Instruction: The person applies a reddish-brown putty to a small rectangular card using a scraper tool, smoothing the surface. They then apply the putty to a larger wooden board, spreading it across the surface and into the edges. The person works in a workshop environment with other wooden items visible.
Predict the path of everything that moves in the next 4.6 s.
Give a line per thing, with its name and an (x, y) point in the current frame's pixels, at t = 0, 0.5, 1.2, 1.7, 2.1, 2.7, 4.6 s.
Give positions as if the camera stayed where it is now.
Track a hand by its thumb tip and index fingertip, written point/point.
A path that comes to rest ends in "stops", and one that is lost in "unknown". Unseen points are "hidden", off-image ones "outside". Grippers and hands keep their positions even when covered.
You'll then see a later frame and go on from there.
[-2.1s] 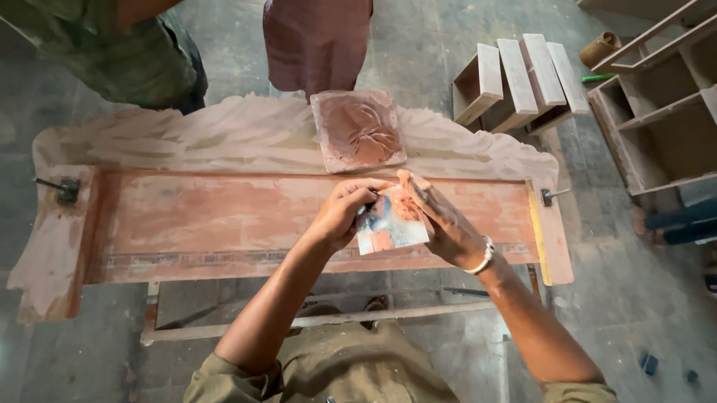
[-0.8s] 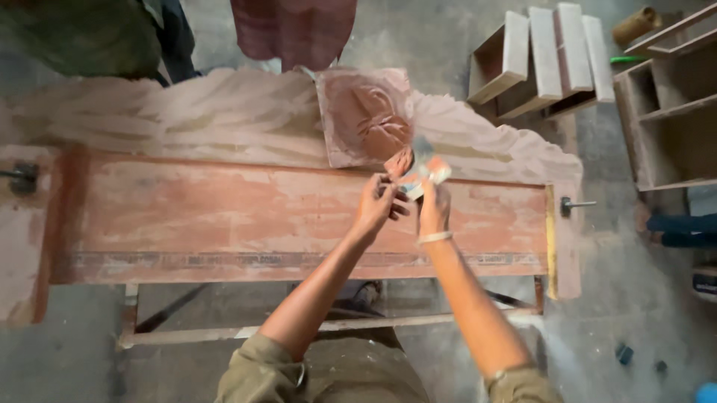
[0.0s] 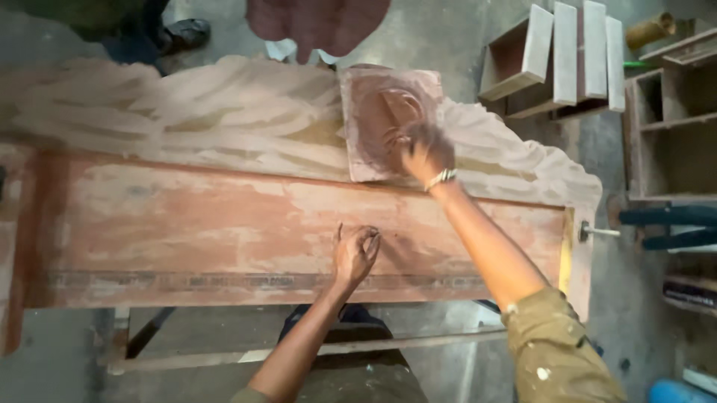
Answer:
flat rectangular putty scraper: (410, 143) (394, 111) (377, 123) (389, 100) (385, 116) (374, 129) (508, 241)
square palette with reddish-brown putty: (392, 123) (392, 123) (392, 123) (392, 123) (391, 136) (387, 140) (400, 149)
left hand: (378, 240)/(375, 237) (362, 225)/(361, 207) (353, 235)/(351, 214) (360, 237)/(359, 221) (359, 238)/(358, 223) (373, 218)/(351, 186) (440, 248)/(440, 259)
right hand: (404, 138)/(410, 126) (389, 119)/(393, 122) (370, 127)/(384, 126) (381, 100)/(390, 114) (374, 124)/(379, 131) (369, 129)/(371, 122) (518, 252)/(514, 241)

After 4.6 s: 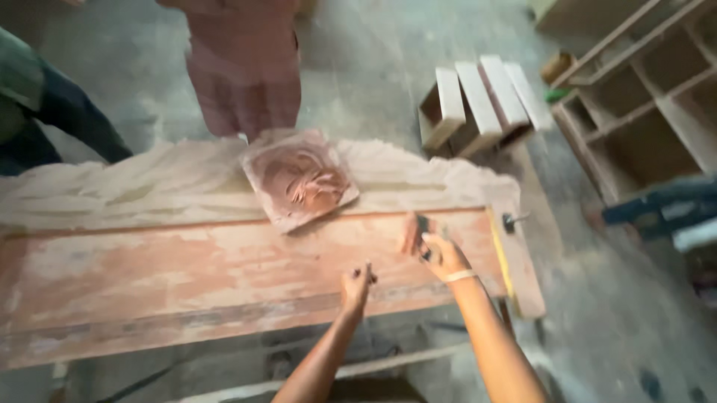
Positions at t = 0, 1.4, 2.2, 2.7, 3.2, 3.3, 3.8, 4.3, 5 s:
flat rectangular putty scraper: (417, 235) (502, 273) (494, 274) (496, 262) (497, 260) (493, 258) (490, 256) (489, 249) (488, 238)
left hand: (365, 259)/(370, 270) (488, 281)/(474, 267) (474, 299)/(464, 291) (477, 309)/(469, 300) (482, 301)/(473, 293) (483, 291)/(473, 283) (470, 262)/(459, 253) (470, 264)/(458, 253) (476, 258)/(465, 246)
right hand: (428, 243)/(422, 234) (521, 274)/(512, 275) (502, 271)/(499, 276) (512, 293)/(508, 290) (502, 252)/(496, 255) (503, 248)/(494, 253) (492, 248)/(491, 247) (485, 262)/(480, 257) (490, 233)/(489, 232)

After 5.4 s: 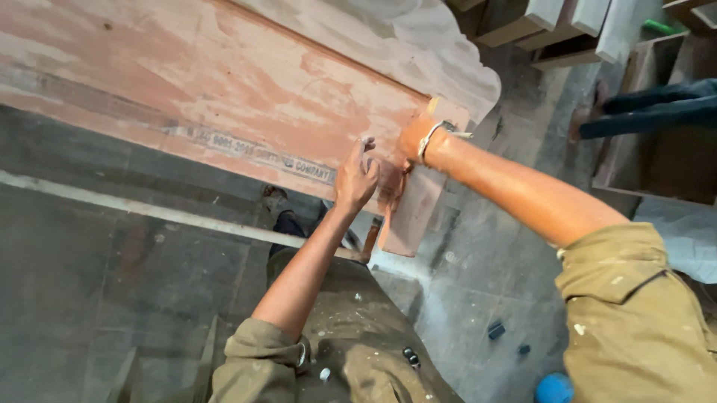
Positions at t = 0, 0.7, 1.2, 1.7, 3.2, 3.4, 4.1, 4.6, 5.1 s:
flat rectangular putty scraper: (416, 134) (437, 102) (372, 143) (343, 173) (371, 254) (365, 280) (287, 273) (144, 89) outside
left hand: (370, 161)/(368, 139) (364, 159)/(361, 138) (364, 169)/(364, 163) (321, 166)/(329, 164) (373, 225)/(398, 226) (359, 258)/(392, 263) (264, 234)/(295, 223) (98, 33)/(138, 42) outside
right hand: (412, 148)/(415, 148) (461, 107)/(442, 103) (417, 141)/(415, 121) (421, 131)/(422, 116) (424, 324)/(423, 293) (446, 353)/(420, 323) (338, 304)/(322, 260) (198, 174)/(163, 123) outside

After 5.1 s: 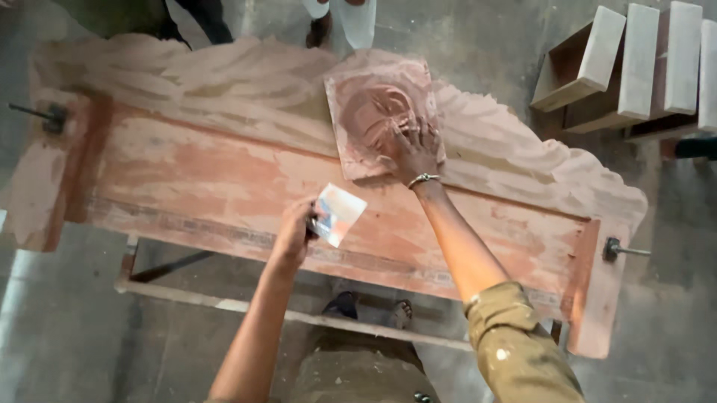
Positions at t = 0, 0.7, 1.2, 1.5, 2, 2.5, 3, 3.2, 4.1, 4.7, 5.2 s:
flat rectangular putty scraper: (336, 214) (483, 267) (541, 279) (533, 275) (522, 273) (513, 284) (533, 357) (531, 351) (540, 308) (503, 266) (479, 267)
left hand: (316, 206)/(325, 196) (479, 248)/(498, 250) (523, 261)/(528, 265) (514, 257)/(520, 258) (504, 259)/(515, 259) (496, 269)/(504, 270) (528, 328)/(536, 331) (534, 333)/(547, 335) (538, 286)/(550, 287) (494, 248)/(502, 248) (471, 249)/(480, 250)
right hand: (383, 158)/(398, 121) (534, 323)/(538, 278) (600, 329)/(584, 307) (577, 259)/(596, 235) (568, 252)/(580, 228) (576, 277)/(570, 259) (592, 386)/(589, 348) (608, 399)/(591, 362) (603, 341)/(607, 305) (541, 228)/(562, 240) (540, 226)/(571, 223)

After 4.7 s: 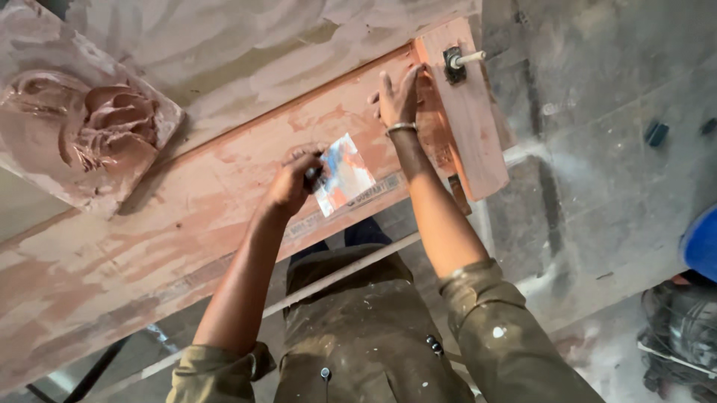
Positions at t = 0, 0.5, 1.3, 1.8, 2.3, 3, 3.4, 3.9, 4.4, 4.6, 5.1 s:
flat rectangular putty scraper: (341, 175) (324, 188) (316, 169) (318, 205) (358, 231) (347, 211) (357, 204) (337, 195) (358, 232) (352, 241) (367, 285)
left hand: (319, 163)/(329, 155) (303, 176)/(315, 168) (302, 159)/(313, 153) (299, 192)/(312, 186) (342, 214)/(356, 207) (324, 199)/(334, 187) (336, 195)/(346, 186) (316, 181)/(324, 170) (341, 221)/(349, 210) (337, 225)/(345, 217) (350, 270)/(366, 257)
right hand: (382, 77)/(420, 66) (377, 77)/(410, 44) (386, 193)/(373, 172) (413, 97)/(422, 69) (413, 234)/(410, 191) (431, 58)/(414, 42) (426, 76)/(420, 49) (445, 89)/(421, 62) (468, 152)/(456, 132) (484, 208)/(466, 189) (430, 314)/(389, 303)

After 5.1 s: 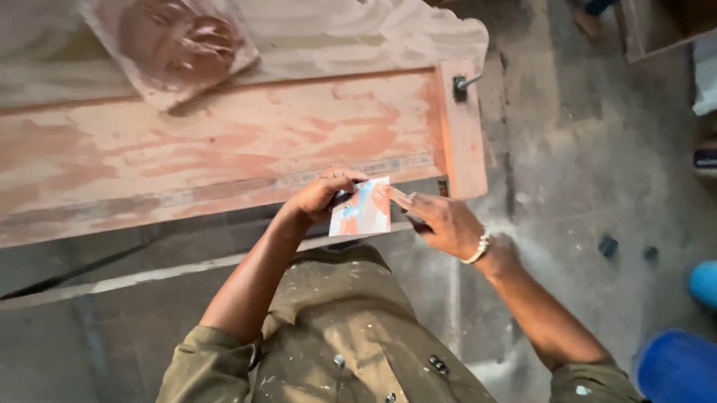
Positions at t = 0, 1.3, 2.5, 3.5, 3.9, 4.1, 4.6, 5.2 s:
flat rectangular putty scraper: (362, 208) (178, 295) outside outside outside outside outside outside
left hand: (352, 189)/(368, 183) (147, 281)/(173, 266) outside outside outside outside outside outside
right hand: (415, 221)/(387, 189) (195, 281)/(172, 277) outside outside outside outside outside outside

